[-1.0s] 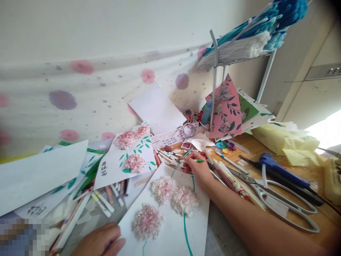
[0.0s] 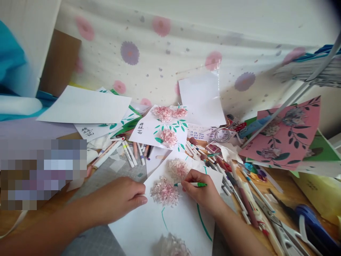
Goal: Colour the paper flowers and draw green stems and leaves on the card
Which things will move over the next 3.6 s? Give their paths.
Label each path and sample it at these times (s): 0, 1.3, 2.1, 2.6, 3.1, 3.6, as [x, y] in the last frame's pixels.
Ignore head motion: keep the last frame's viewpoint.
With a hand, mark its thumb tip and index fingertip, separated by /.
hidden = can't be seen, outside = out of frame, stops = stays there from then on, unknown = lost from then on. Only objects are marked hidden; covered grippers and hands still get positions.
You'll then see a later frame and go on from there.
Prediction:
green and white marker pen: [191, 185] [191, 222] [206, 232] [193, 227] [205, 230] [194, 224]
white card with four pink paper flowers: [174, 209] [172, 217] stops
left hand: [147, 198]/[132, 205] [143, 213]/[127, 217] stops
right hand: [183, 182]/[187, 188] [179, 216]/[184, 227] [189, 228]/[197, 243] [180, 221]/[186, 235] [189, 229]/[199, 240] [180, 218]/[188, 228]

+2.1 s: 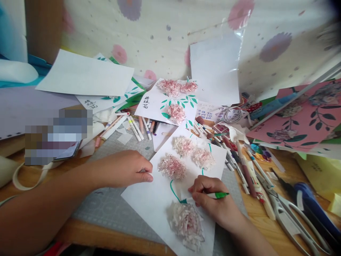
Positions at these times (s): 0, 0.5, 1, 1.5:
green and white marker pen: [209, 196] [197, 192] [209, 194] [199, 189]
right hand: [193, 192]/[200, 203] [185, 187]/[190, 197] [194, 193]/[202, 202] [185, 184]/[192, 192]

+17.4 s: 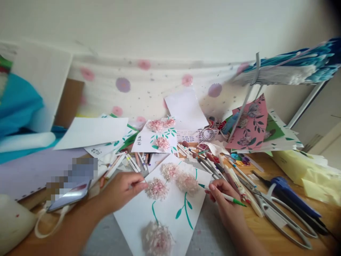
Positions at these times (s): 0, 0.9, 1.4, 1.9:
green and white marker pen: [226, 197] [218, 200] [221, 202] [225, 204]
right hand: [209, 184]/[210, 192] [204, 189]/[204, 195] unknown

